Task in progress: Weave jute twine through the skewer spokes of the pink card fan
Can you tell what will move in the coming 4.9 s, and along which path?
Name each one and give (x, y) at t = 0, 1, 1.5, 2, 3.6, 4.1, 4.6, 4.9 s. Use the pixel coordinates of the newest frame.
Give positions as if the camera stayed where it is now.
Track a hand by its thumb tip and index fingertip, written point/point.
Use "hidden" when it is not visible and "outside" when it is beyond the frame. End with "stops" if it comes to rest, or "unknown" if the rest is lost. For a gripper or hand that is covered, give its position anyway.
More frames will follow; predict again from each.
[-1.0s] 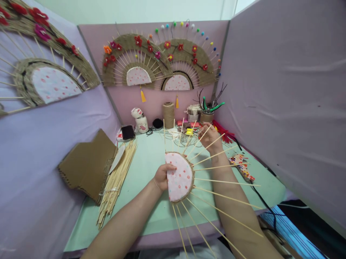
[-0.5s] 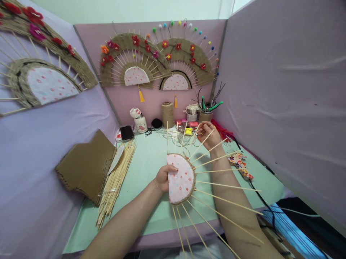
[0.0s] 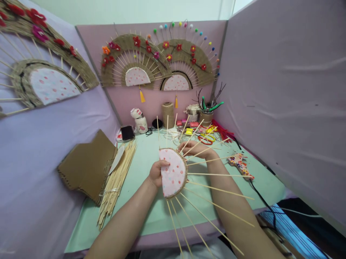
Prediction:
pink card fan with skewer spokes: (173, 173) (180, 177) (177, 176) (165, 163) hidden (165, 136) (164, 133) (157, 137)
jute twine strand: (181, 146) (192, 141) hidden hidden (176, 145) (183, 140) (183, 139) (178, 145)
left hand: (169, 165)/(181, 158) (177, 170)/(188, 168) (174, 166)/(186, 162) (160, 150)/(166, 144) unknown
right hand: (181, 150)/(180, 151) (197, 130)/(198, 128) unknown

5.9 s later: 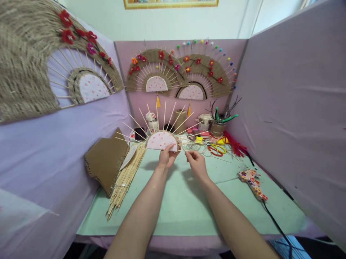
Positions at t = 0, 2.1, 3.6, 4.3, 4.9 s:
pink card fan with skewer spokes: (162, 141) (157, 141) (172, 142) (166, 141) (158, 145)
jute twine strand: (186, 151) hidden (194, 153) (196, 152) (198, 152)
left hand: (174, 144)/(173, 139) (167, 144)/(168, 138) (180, 144)/(181, 144) (176, 145)/(177, 143) (168, 148)/(167, 146)

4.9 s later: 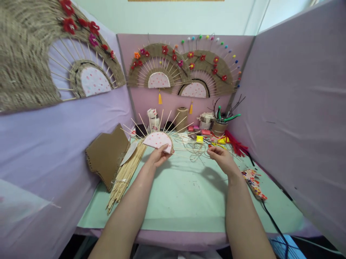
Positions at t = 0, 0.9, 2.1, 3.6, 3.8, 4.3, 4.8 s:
pink card fan with skewer spokes: (159, 142) (181, 152) (180, 151) (169, 145) (176, 149) (183, 154) (182, 154)
jute twine strand: (198, 150) (197, 143) (203, 148) (201, 148) (198, 147) (201, 147) (202, 147)
left hand: (168, 145)/(168, 143) (189, 159)/(194, 160) (188, 158)/(193, 157) (176, 151)/(180, 148) (182, 156)/(186, 154) (188, 164)/(194, 158) (185, 163)/(194, 156)
right hand: (207, 151)/(207, 152) (190, 143)/(192, 145) (205, 140)/(205, 142) (214, 140)/(217, 138) (204, 145)/(209, 141) (203, 144)/(207, 140) (205, 143)/(210, 139)

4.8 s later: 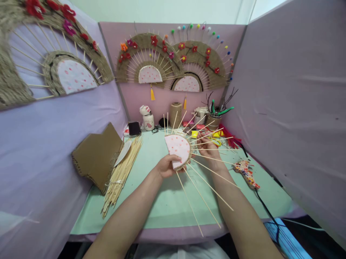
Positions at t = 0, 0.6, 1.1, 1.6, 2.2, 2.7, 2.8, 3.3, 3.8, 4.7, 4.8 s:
pink card fan with skewer spokes: (178, 151) (162, 142) (166, 144) (183, 154) (182, 154) (180, 152) (178, 151) (171, 148) (176, 150) (184, 167) (184, 167)
left hand: (181, 159)/(189, 152) (169, 149)/(174, 140) (170, 152)/(177, 145) (183, 158)/(193, 158) (181, 161)/(191, 153) (179, 161)/(188, 148) (178, 160)/(187, 148) (174, 152)/(181, 143) (176, 157)/(186, 148) (181, 160)/(190, 157) (180, 162)/(191, 158)
right hand: (200, 138)/(205, 134) (210, 134)/(211, 132) (211, 134)/(214, 132) unknown

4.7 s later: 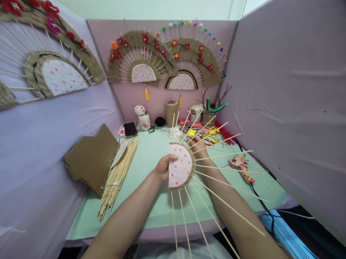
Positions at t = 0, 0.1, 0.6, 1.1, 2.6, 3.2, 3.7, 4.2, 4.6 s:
pink card fan with skewer spokes: (181, 165) (180, 166) (180, 166) (170, 156) (149, 153) (163, 157) (166, 158) (174, 165) (174, 167)
jute twine strand: (190, 141) (190, 141) (192, 141) (196, 141) hidden (192, 144) (201, 141) (188, 139) (184, 139)
left hand: (177, 159)/(186, 155) (177, 161)/(188, 156) (177, 163)/(189, 154) (166, 152)/(178, 142) (145, 149)/(153, 135) (161, 153)/(175, 146) (164, 154)/(177, 150) (172, 161)/(188, 157) (172, 160)/(189, 157)
right hand: (187, 138)/(189, 138) (187, 138)/(189, 138) (190, 136)/(192, 136) (209, 132)/(210, 128) unknown

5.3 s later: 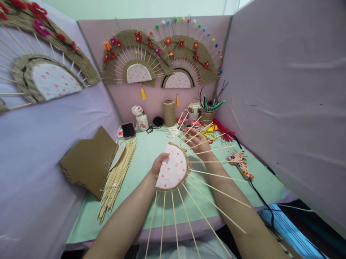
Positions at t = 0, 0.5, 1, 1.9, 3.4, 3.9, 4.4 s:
pink card fan with skewer spokes: (173, 167) (173, 167) (175, 170) (178, 173) (181, 177) stops
jute twine strand: (187, 138) (198, 140) (192, 139) (182, 140) (196, 140) (181, 146) (180, 146)
left hand: (169, 155)/(184, 153) (170, 155)/(186, 153) (173, 157)/(190, 158) (177, 162)/(186, 164) (184, 163)/(189, 160) (183, 162)/(187, 155) (180, 154)/(191, 156)
right hand: (188, 136)/(189, 129) (220, 126)/(219, 124) (203, 130)/(202, 124) (181, 139)/(180, 132) (216, 125)/(210, 123) (177, 143)/(175, 139) (175, 146)/(174, 138)

